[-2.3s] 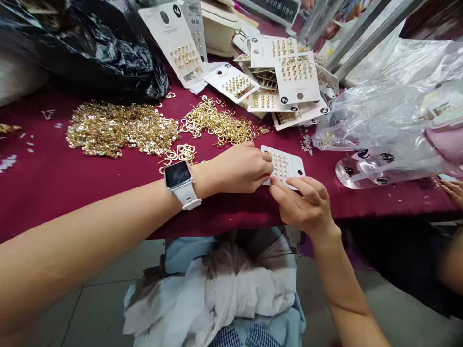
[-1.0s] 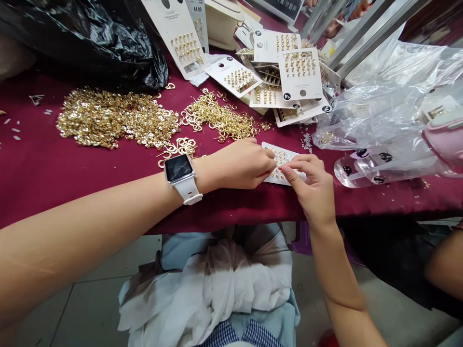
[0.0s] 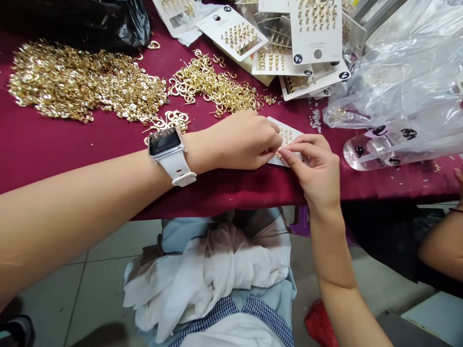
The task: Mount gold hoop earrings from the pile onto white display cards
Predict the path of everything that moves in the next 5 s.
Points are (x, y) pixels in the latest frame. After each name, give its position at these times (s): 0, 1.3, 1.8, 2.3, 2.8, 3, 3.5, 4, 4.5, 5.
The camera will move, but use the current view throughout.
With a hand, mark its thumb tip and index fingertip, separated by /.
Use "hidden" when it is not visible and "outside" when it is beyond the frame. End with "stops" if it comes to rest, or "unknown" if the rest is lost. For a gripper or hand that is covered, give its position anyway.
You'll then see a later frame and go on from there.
right hand: (279, 151)/(279, 150) (281, 150)/(277, 155) (283, 148)/(279, 151) (283, 150)/(279, 154) (287, 153)/(283, 153) stops

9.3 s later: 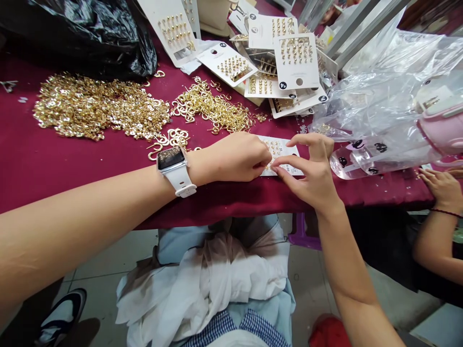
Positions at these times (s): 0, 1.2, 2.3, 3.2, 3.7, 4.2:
white display card with gold earrings: (279, 154) (278, 154) (277, 154) (295, 154) (337, 25) (326, 10)
left hand: (258, 165)/(253, 173) (260, 166)/(253, 171) (260, 166)/(255, 173) (278, 145)/(270, 153) outside/(339, 319) unknown
right hand: (274, 164)/(272, 166) (274, 165)/(273, 168) (274, 165)/(270, 167) (305, 162)/(305, 158) (368, 25)/(362, 40) (313, 52)/(309, 74)

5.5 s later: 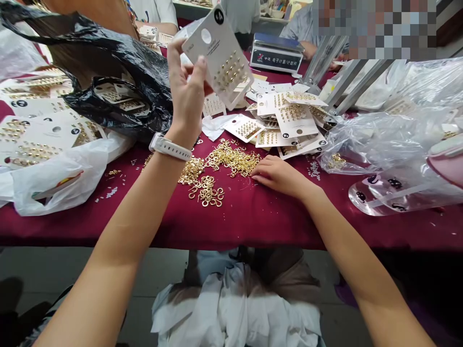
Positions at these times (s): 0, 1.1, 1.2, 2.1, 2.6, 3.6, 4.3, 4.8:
white display card with gold earrings: (219, 58) (261, 144) (259, 144) (258, 146) (257, 148) (249, 150) (251, 156) (252, 157)
left hand: (207, 63)/(201, 52) (254, 136)/(256, 136) (252, 134)/(254, 137) (257, 140)/(255, 144) (255, 140)/(254, 143) (264, 185)/(272, 137) (256, 191)/(269, 150) (260, 187)/(266, 153)
right hand: (251, 177)/(251, 180) (280, 148)/(284, 149) (278, 151)/(281, 153) (276, 155)/(277, 161) (273, 156)/(274, 163) (267, 162)/(275, 164) (263, 168)/(265, 174) (261, 168)/(262, 172)

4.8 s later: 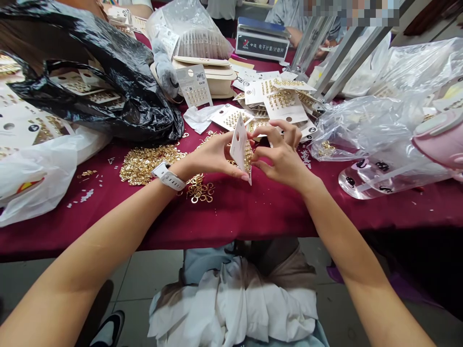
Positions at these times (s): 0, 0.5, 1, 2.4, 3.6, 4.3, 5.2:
white display card with gold earrings: (241, 148) (230, 130) (228, 129) (235, 132) (243, 127) (294, 180) (285, 191)
left hand: (250, 179)/(255, 143) (239, 160)/(248, 107) (240, 157)/(254, 115) (248, 163)/(246, 113) (258, 159)/(248, 108) (273, 182)/(272, 177) (266, 190)/(259, 193)
right hand: (252, 159)/(252, 164) (264, 137)/(266, 139) (256, 157)/(251, 155) (259, 139)/(261, 143) (247, 163)/(243, 146) (276, 192)/(280, 185) (282, 219)/(272, 198)

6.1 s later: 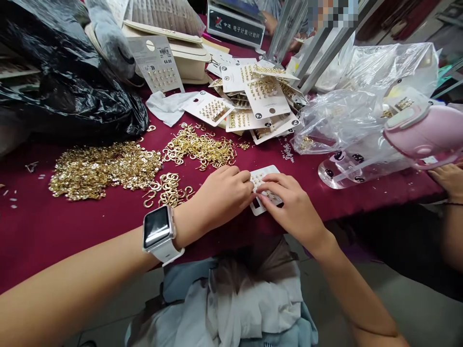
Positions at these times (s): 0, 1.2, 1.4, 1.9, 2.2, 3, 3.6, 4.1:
right hand: (262, 193)/(257, 193) (248, 150)/(244, 149) (247, 149)/(244, 149) (250, 150)/(245, 152) (252, 151)/(248, 152) (259, 184)/(255, 188) (256, 185)/(253, 190) (256, 185)/(253, 191)

